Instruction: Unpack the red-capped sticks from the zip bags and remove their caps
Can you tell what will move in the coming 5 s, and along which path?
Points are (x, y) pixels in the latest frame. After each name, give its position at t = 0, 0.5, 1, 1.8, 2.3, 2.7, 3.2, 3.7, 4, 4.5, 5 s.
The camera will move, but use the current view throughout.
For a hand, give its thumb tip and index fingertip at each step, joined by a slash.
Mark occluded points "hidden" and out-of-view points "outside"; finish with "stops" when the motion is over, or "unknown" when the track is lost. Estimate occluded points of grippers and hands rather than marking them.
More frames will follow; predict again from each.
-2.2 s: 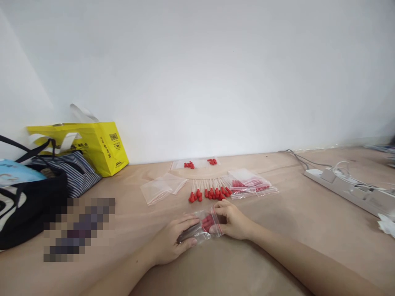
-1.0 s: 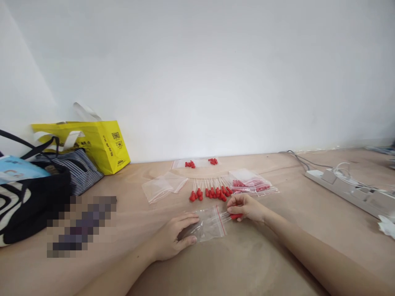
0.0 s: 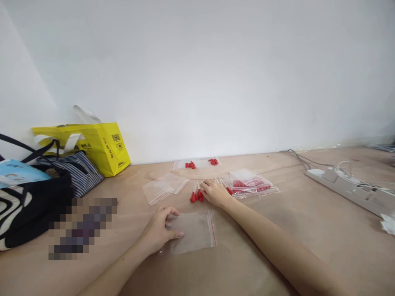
clear zip bag: (188, 232) (182, 218) (157, 189) (160, 187) (157, 192) (157, 192) (157, 192) hidden hidden hidden hidden
empty clear zip bag: (246, 177) (246, 177) (246, 177) (249, 178) (257, 180) (251, 180) (192, 214) (156, 194) (156, 192) (157, 198) (157, 198)
clear zip bag: hidden hidden hidden hidden hidden hidden (241, 185) (241, 185) (240, 185) (224, 191) (201, 240)
bunch of red-capped sticks: hidden hidden hidden hidden hidden hidden hidden hidden hidden (222, 192) (203, 240)
left hand: (182, 233)/(179, 218) (172, 209)/(171, 205) (155, 189)/(156, 185) (169, 197)/(168, 189) (177, 199)/(177, 194) (182, 206)/(184, 202) (187, 198)/(176, 184) (152, 194)/(147, 189) (166, 200)/(163, 195) (165, 195)/(165, 188) (200, 250)/(208, 219)
right hand: (204, 190)/(203, 191) (199, 193)/(199, 187) (240, 185)/(241, 181) (244, 183)/(249, 178) (244, 183)/(240, 177) (254, 182)/(251, 183) (217, 223)/(203, 214) (240, 188)/(237, 184) (245, 185)/(240, 187) (237, 195)/(234, 199) (221, 223)/(216, 225)

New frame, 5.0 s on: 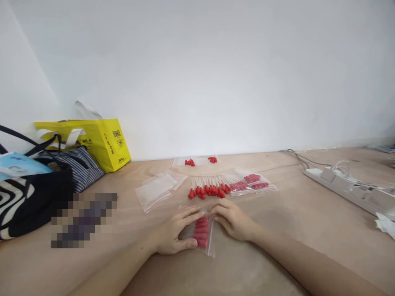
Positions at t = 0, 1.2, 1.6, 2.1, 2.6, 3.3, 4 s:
clear zip bag: (196, 233) (197, 225) (195, 229) (195, 229) (195, 230) (194, 231) (196, 224)
bunch of red-capped sticks: (199, 234) (201, 227) (200, 229) (199, 228) (200, 229) (199, 230) (202, 226)
left hand: (196, 244)/(204, 214) (199, 219)/(204, 211) (206, 214)/(210, 219) (205, 212)/(207, 218) (206, 213)/(207, 220) (204, 214)/(206, 223) (194, 240)/(201, 215)
right hand: (217, 218)/(213, 220) (211, 221)/(215, 227) (209, 224)/(215, 228) (219, 217)/(215, 215) (213, 218)/(213, 224) (214, 218)/(211, 226) (212, 223)/(204, 216)

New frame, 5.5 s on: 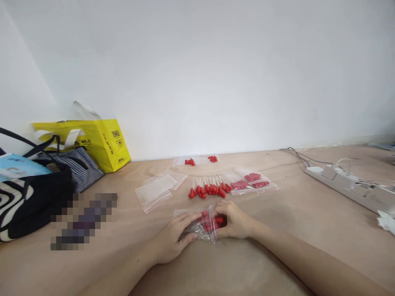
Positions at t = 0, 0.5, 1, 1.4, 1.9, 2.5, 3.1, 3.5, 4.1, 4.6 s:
bunch of red-capped sticks: (212, 223) (222, 221) (241, 202) (219, 187) (191, 192) (187, 187) (185, 193) (187, 192) stops
left hand: (195, 236)/(203, 215) (194, 232)/(204, 218) (194, 231)/(206, 219) (204, 209)/(209, 206) (191, 185)/(195, 191) (193, 179)/(193, 180) (189, 189)/(186, 188) (189, 188)/(188, 189) (198, 235)/(202, 214) (199, 234)/(203, 214)
right hand: (213, 236)/(215, 226) (224, 233)/(220, 221) (246, 207)/(241, 205) (225, 189)/(225, 190) (217, 198)/(218, 194) (221, 208)/(221, 210) (221, 212)/(223, 215) (221, 217)/(220, 219) (213, 225)/(207, 217) (210, 227)/(210, 218)

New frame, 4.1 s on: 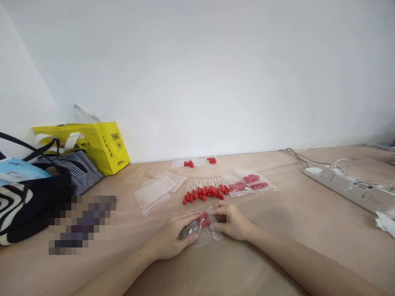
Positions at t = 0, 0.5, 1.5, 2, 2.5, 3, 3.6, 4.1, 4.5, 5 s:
clear zip bag: (199, 228) (197, 227) (199, 228) (196, 229) (196, 229) (196, 229) (200, 228) (200, 221) (194, 212) (150, 196)
pair of red-capped sticks: (201, 221) (202, 223) (238, 199) (210, 198) (187, 190) (186, 192) (184, 196) stops
left hand: (196, 238)/(200, 217) (197, 237)/(201, 216) (196, 238)/(201, 216) (206, 197)/(210, 200) (194, 180)/(191, 181) unknown
right hand: (211, 228)/(205, 219) (208, 229)/(209, 220) (245, 200)/(242, 197) (218, 199)/(218, 199) (215, 203)/(217, 203) (220, 204)/(221, 203) (215, 213)/(220, 220) (210, 213)/(217, 217) (214, 205)/(217, 209) (256, 185)/(249, 177)

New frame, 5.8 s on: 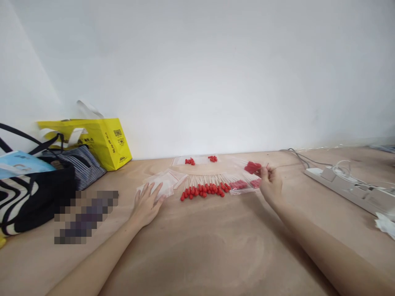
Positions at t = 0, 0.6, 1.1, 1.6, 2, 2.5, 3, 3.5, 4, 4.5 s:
clear zip bag: (248, 168) (192, 229) (195, 232) stops
bunch of red-capped sticks: (252, 168) (198, 225) (201, 228) stops
left hand: (162, 195)/(161, 184) (187, 225)/(196, 205) (204, 220)/(211, 213) (210, 216)/(215, 219) (211, 214)/(212, 220) (209, 212)/(214, 216) (209, 212)/(214, 216) (208, 210)/(215, 213) (208, 214)/(212, 218) (207, 212)/(209, 216)
right hand: (263, 168)/(260, 170) (217, 223)/(212, 229) (217, 218)/(221, 224) (215, 221)/(218, 228) (216, 221)/(217, 229) (216, 221)/(213, 226) unknown

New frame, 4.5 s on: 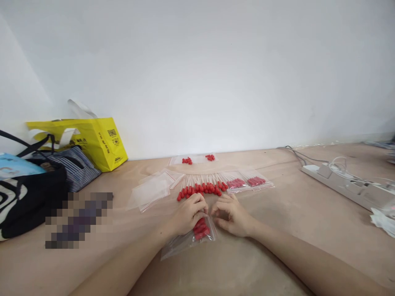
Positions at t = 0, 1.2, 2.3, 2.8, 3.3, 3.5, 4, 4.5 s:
clear zip bag: (190, 235) (191, 236) (195, 232) (202, 227) (203, 220) stops
bunch of red-capped sticks: (198, 231) (200, 231) (202, 226) (205, 223) (207, 219) (207, 218) (208, 218) (211, 218)
left hand: (204, 212)/(206, 217) (206, 212)/(208, 220) (202, 209)/(207, 216) (199, 242)/(203, 211) (197, 233)/(201, 209) (197, 231)/(202, 210) (198, 229)/(204, 210) (197, 228)/(205, 212)
right hand: (218, 220)/(213, 218) (217, 215)/(215, 222) (219, 214)/(220, 221) (218, 215)/(217, 220) (215, 230)/(213, 219) (219, 234)/(213, 217) (216, 235)/(215, 219) (215, 231)/(213, 220)

